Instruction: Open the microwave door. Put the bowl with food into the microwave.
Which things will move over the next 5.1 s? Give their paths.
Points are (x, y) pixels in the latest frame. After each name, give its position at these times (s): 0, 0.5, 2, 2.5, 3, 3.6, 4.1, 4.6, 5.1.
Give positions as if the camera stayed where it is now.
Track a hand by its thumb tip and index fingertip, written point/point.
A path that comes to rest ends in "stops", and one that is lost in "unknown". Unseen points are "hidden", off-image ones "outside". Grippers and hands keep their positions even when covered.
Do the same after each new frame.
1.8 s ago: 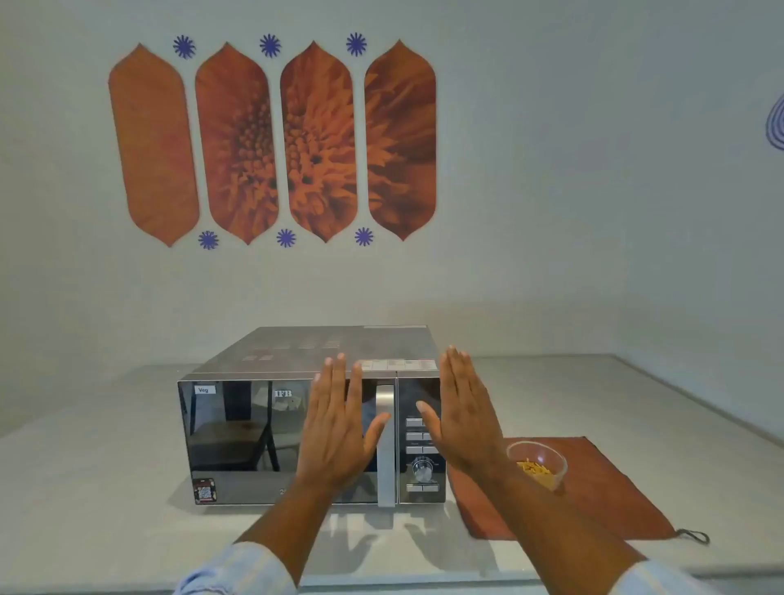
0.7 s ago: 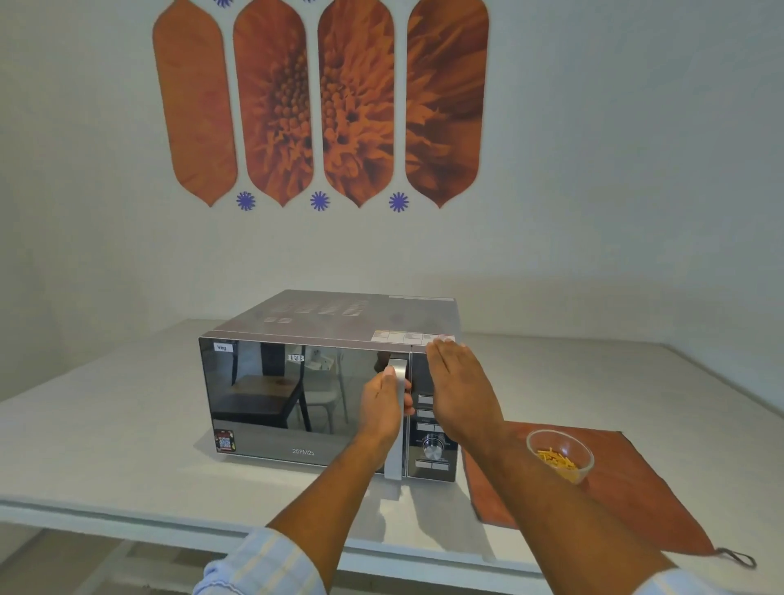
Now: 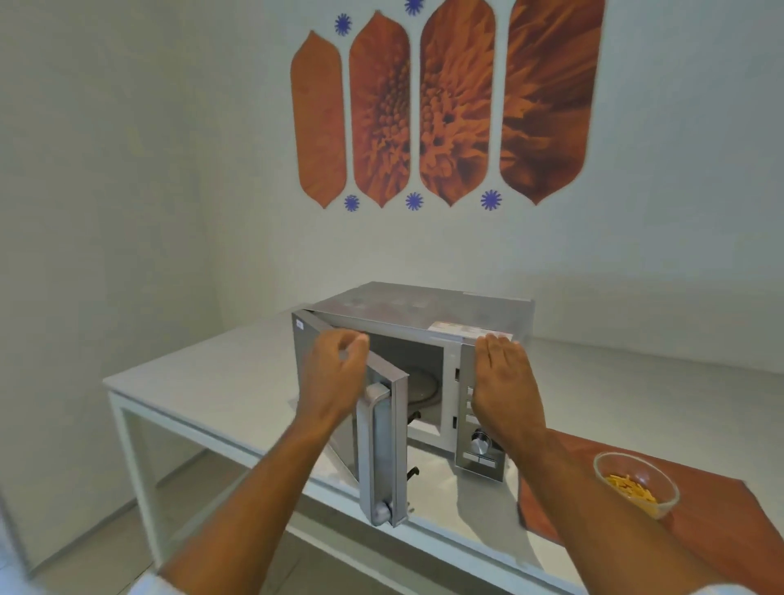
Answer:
mirrored microwave door: (342, 411) (316, 423) (233, 411) stops
small glass bowl of yellow food: (635, 487) (635, 487) (635, 487) (635, 487) (632, 485) (630, 485) (564, 486) (430, 463) (388, 393)
left hand: (362, 334)/(366, 337) (397, 363)/(340, 408) (354, 364)/(329, 330) (571, 409)/(561, 376) (605, 451)/(599, 445) (585, 442)/(602, 459) (515, 446)/(549, 452) (385, 432)/(420, 431) (350, 363)/(376, 371)
right hand: (478, 378)/(484, 344) (474, 391)/(483, 350) (470, 377)/(504, 340) (647, 423)/(696, 412) (670, 471)/(696, 473) (673, 476)/(674, 472) (605, 481)/(614, 469) (461, 455)/(468, 441) (409, 380)/(418, 378)

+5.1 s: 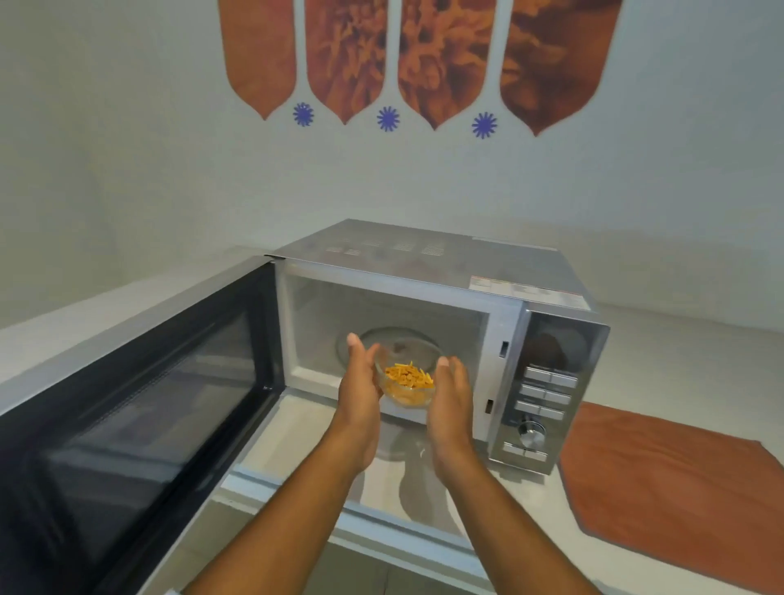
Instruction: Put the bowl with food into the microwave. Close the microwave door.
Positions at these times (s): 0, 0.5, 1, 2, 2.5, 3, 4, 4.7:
mirrored microwave door: (141, 423) (141, 423) (141, 423) (141, 423) (141, 423) (194, 420) (329, 412) (368, 366)
small glass bowl of yellow food: (408, 377) (394, 341) (394, 341) (391, 338) (391, 338) (391, 338) hidden hidden
left hand: (357, 338)/(383, 344) (358, 297)/(371, 313) (362, 295)/(374, 317) (332, 319)/(328, 313) (304, 331)/(265, 286) (153, 374)/(113, 321) (400, 426)/(393, 326) (482, 343)/(478, 284)
right hand: (443, 360)/(445, 352) (421, 321)/(421, 326) (421, 319)/(424, 324) (411, 331)/(436, 315) (408, 354)/(438, 310) (503, 321)/(536, 301) (533, 323)/(525, 314) (528, 320)/(526, 304)

